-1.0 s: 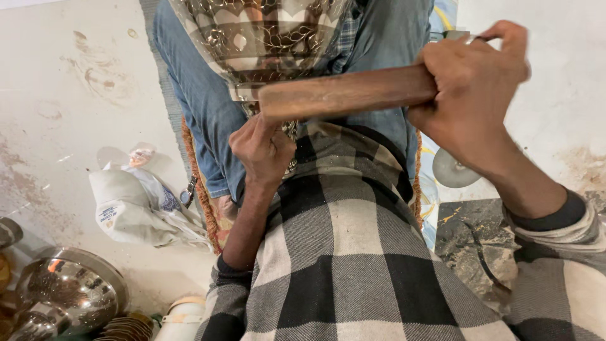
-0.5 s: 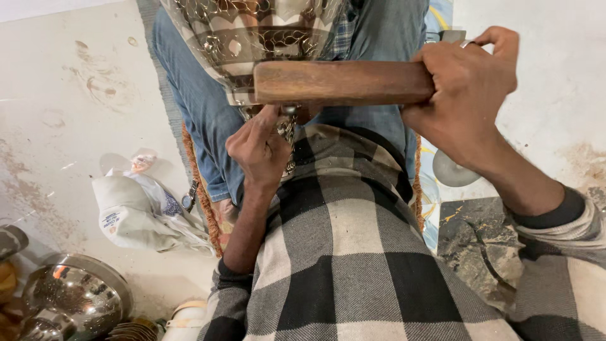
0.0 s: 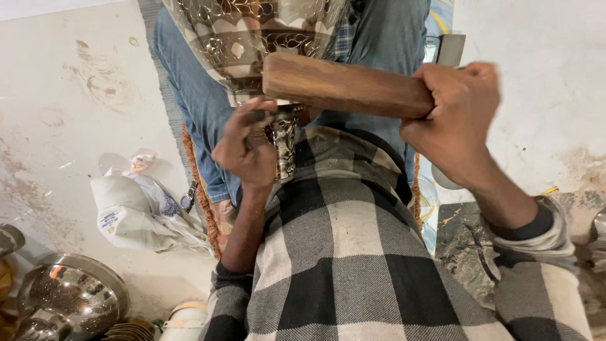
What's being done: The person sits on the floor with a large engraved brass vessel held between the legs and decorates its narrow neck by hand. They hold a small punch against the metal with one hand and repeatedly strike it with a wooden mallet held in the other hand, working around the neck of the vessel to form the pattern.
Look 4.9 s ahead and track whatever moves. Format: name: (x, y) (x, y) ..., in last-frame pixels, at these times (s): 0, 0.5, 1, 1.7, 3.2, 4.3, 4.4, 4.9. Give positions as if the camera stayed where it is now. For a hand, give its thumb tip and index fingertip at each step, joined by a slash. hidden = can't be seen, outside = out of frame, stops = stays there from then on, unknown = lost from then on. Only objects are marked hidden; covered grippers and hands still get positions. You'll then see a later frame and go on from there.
wooden mallet stick: (360, 89) (388, 71) (266, 140) (268, 135) (289, 121) (292, 118) (284, 106) (273, 122)
large engraved brass vessel: (260, 47) (271, 49) (280, 55) (282, 55) (295, 46) (303, 39) (300, 33) (315, 34)
small metal punch: (276, 110) (282, 124) hidden hidden hidden hidden hidden hidden
left hand: (252, 110)/(251, 97) (274, 122)/(266, 110) (281, 143)/(270, 136) (273, 141)/(276, 139) (279, 135)/(283, 130) (290, 131)/(293, 119) (292, 127)/(294, 116) (296, 140)/(300, 134)
right hand: (411, 113)/(417, 102) (354, 131)/(366, 123) (364, 130)/(360, 115) (361, 129)/(365, 105) (392, 107)/(378, 83) (393, 106)/(394, 82) (391, 96)/(381, 69) (377, 100)/(363, 82)

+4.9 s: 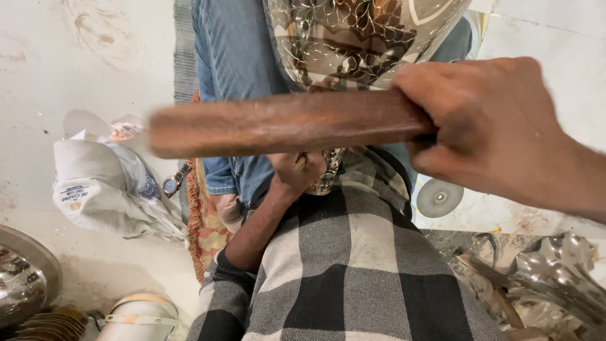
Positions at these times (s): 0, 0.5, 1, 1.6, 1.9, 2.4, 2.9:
wooden mallet stick: (308, 121) (298, 110) (310, 96) (313, 117) (293, 123) (323, 113) (345, 108)
left hand: (307, 141)/(314, 136) (308, 140)/(324, 126) (313, 130)/(321, 126) (314, 140)/(322, 136) (316, 138)/(322, 129) (315, 134)/(329, 130) (316, 130)/(328, 121)
right hand: (419, 128)/(413, 109) (398, 146)/(398, 124) (419, 149)/(400, 111) (431, 137)/(433, 111) (393, 150)/(395, 117) (429, 135)/(437, 109) (444, 145)/(442, 110)

